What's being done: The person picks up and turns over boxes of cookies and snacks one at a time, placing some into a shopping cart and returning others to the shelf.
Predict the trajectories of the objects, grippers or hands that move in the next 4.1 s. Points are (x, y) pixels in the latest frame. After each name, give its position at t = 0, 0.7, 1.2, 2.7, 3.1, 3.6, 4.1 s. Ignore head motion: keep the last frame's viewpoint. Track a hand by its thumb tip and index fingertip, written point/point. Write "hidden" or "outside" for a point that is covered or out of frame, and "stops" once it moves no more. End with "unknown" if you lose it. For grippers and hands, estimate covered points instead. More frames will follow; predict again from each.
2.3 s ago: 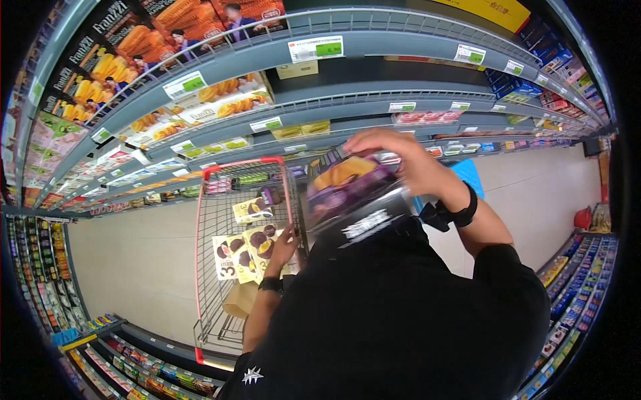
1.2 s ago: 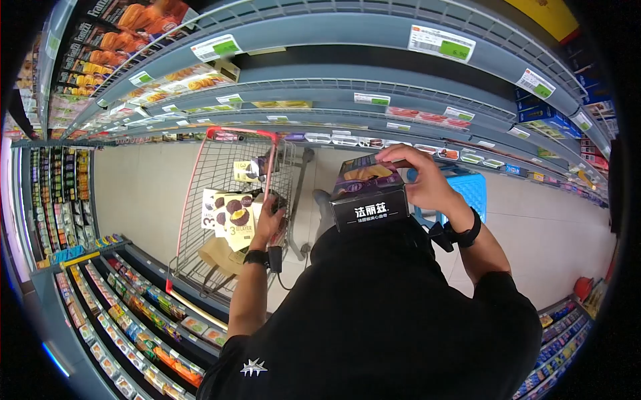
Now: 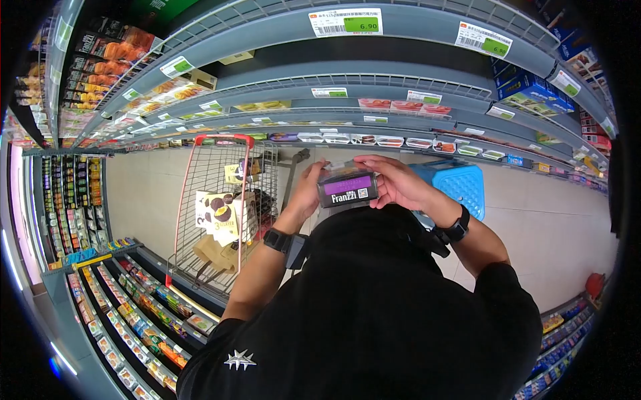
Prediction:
purple and black Franzzi cookie box: (348, 186) (274, 175) (225, 191) hidden hidden hidden hidden
yellow 3 Layer cookie box: (224, 216) (224, 216) (224, 216) (213, 196) (291, 184) (333, 185) (341, 195)
left hand: (321, 160)/(330, 164) (277, 173)/(285, 160) (216, 199)/(217, 191) (210, 203)/(203, 194) (277, 202)/(268, 174) (316, 196)/(296, 151) (308, 175)/(323, 168)
right hand: (372, 162)/(357, 162) (288, 195)/(282, 163) (224, 191)/(233, 184) (278, 173)/(282, 170) (298, 204)/(301, 173) (354, 194)/(367, 148) (372, 174)/(365, 169)

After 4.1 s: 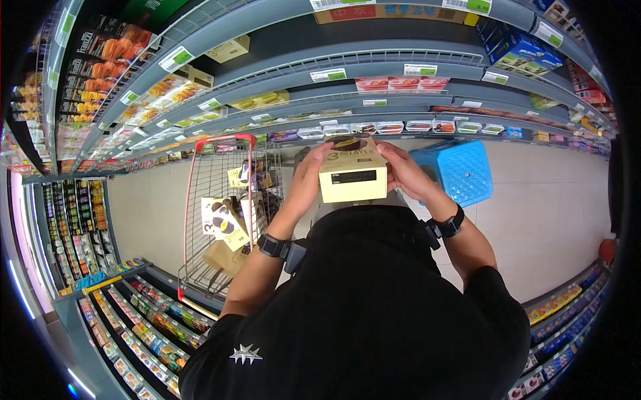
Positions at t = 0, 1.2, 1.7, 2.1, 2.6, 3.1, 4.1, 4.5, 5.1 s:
yellow 3 Layer cookie box: (353, 171) (346, 169) (342, 147) (311, 134) (214, 97) (208, 68) stops
yellow 3 Layer cookie box: (229, 228) (229, 228) (229, 228) (229, 228) (229, 228) (229, 228) (229, 228) (229, 228) (226, 241)
left hand: (318, 150)/(331, 145) (309, 150)/(324, 149) (326, 162)/(311, 135) (301, 161)/(287, 131) (222, 122)/(205, 99) (204, 96)/(186, 79) (210, 187)/(213, 181) (204, 220)/(203, 218) (219, 235)/(213, 228)
right hand: (381, 144)/(373, 144) (370, 142)/(364, 148) (367, 136)/(361, 139) (340, 140)/(334, 120) (250, 112)/(232, 78) (240, 83)/(242, 59) (226, 77)/(223, 54) (229, 77)/(230, 58) (249, 100)/(246, 96)

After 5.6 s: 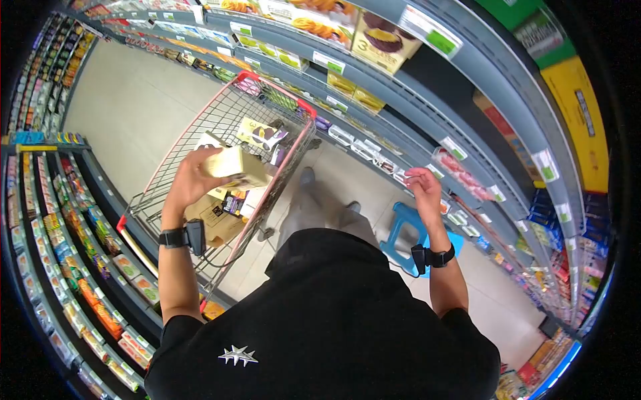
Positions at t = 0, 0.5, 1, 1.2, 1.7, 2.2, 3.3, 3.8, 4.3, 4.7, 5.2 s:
yellow 3 Layer cookie box: (233, 168) (422, 230) (415, 238) (414, 238) (434, 244) (444, 225) (435, 229) (418, 222) (397, 220) (395, 177) (455, 106)
left hand: (227, 181)/(220, 151) (416, 190)/(418, 174) (402, 197)/(400, 201) (402, 199)/(401, 203) (435, 229)/(435, 191) (430, 263)/(436, 195) (424, 200)/(431, 200) (421, 218)/(425, 209) (394, 208)/(394, 206) (383, 170)/(384, 155) (423, 115)/(434, 80)
right hand: (411, 182)/(410, 172) (447, 237)/(446, 209) (457, 250)/(442, 229) (455, 248)/(439, 227) (444, 255)/(445, 225) (446, 257)/(453, 236) (448, 241)/(446, 210) (441, 232)/(431, 210) (420, 218)/(406, 210) (411, 196)/(407, 182) (455, 158)/(475, 129)

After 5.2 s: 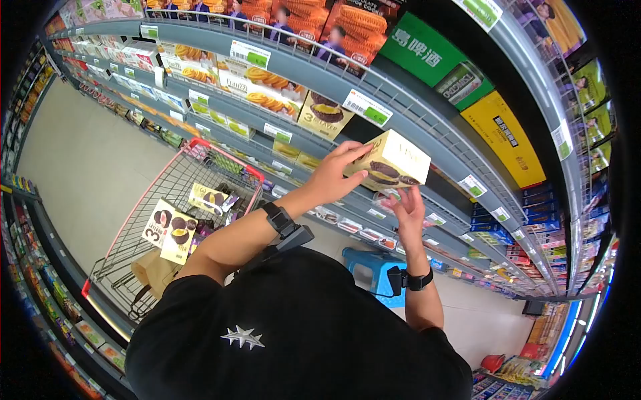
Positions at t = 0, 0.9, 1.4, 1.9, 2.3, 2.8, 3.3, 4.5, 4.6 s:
purple and black Franzzi cookie box: (201, 238) (201, 238) (201, 238) (201, 238) (201, 238) (201, 238) (205, 241) (391, 257) (393, 257)
yellow 3 Layer cookie box: (389, 162) (376, 143) (366, 137) stops
left hand: (363, 175)/(371, 145) (369, 159)/(362, 121) (251, 179)/(257, 168) (188, 215)/(187, 210) (173, 225)/(174, 220) (198, 246)/(193, 232) (207, 248)/(200, 239) (398, 233)/(398, 211) (399, 238)/(400, 210)
right hand: (393, 201)/(406, 175) (386, 168)/(401, 142) (371, 166)/(393, 140) (366, 142)/(381, 131) (379, 160)/(391, 147) (373, 190)/(373, 182) (384, 212)/(384, 204) (404, 277)/(405, 246) (404, 276)/(405, 246)

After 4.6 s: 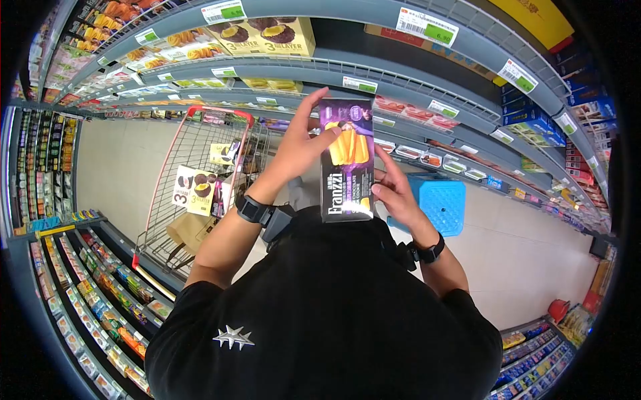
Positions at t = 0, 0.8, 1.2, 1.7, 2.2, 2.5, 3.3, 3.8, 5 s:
purple and black Franzzi cookie box: (347, 160) (332, 188) (346, 191) (354, 191) (342, 191) (342, 179) (375, 210) (375, 221) (292, 152)
left hand: (335, 130)/(327, 93) (309, 168)/(318, 148) (316, 182)/(329, 159) (328, 193)/(337, 168) (340, 206)/(343, 169) (330, 193)/(339, 155) (362, 238)/(368, 186) (366, 246)/(372, 198) (280, 178)/(269, 133)
right hand: (372, 186)/(374, 144) (348, 189)/(344, 151) (355, 191)/(357, 160) (361, 192)/(364, 166) (368, 191)/(365, 166) (370, 190)/(369, 160) (376, 170)/(357, 179) (368, 175)/(353, 186) (326, 147)/(316, 164)

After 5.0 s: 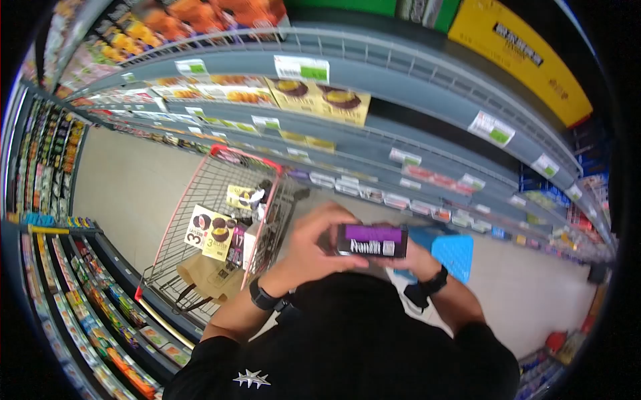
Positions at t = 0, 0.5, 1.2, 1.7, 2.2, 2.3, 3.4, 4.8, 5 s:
purple and black Franzzi cookie box: (370, 241) (313, 207) (303, 145) (346, 97) outside outside outside outside outside
left hand: (365, 269)/(353, 223) (296, 235)/(286, 174) (262, 222)/(266, 192) (285, 143)/(279, 87) (304, 48)/outside (312, 45)/outside (241, 163)/(246, 157) (220, 244)/(209, 237) (219, 245)/(210, 240)
right hand: (380, 224)/(367, 238) (329, 176)/(316, 191) (340, 173)/(334, 159) (357, 184)/(372, 114) (382, 28)/(399, 1) (376, 20)/outside (345, 28)/outside (299, 167)/(293, 166) (308, 185)/(304, 182)

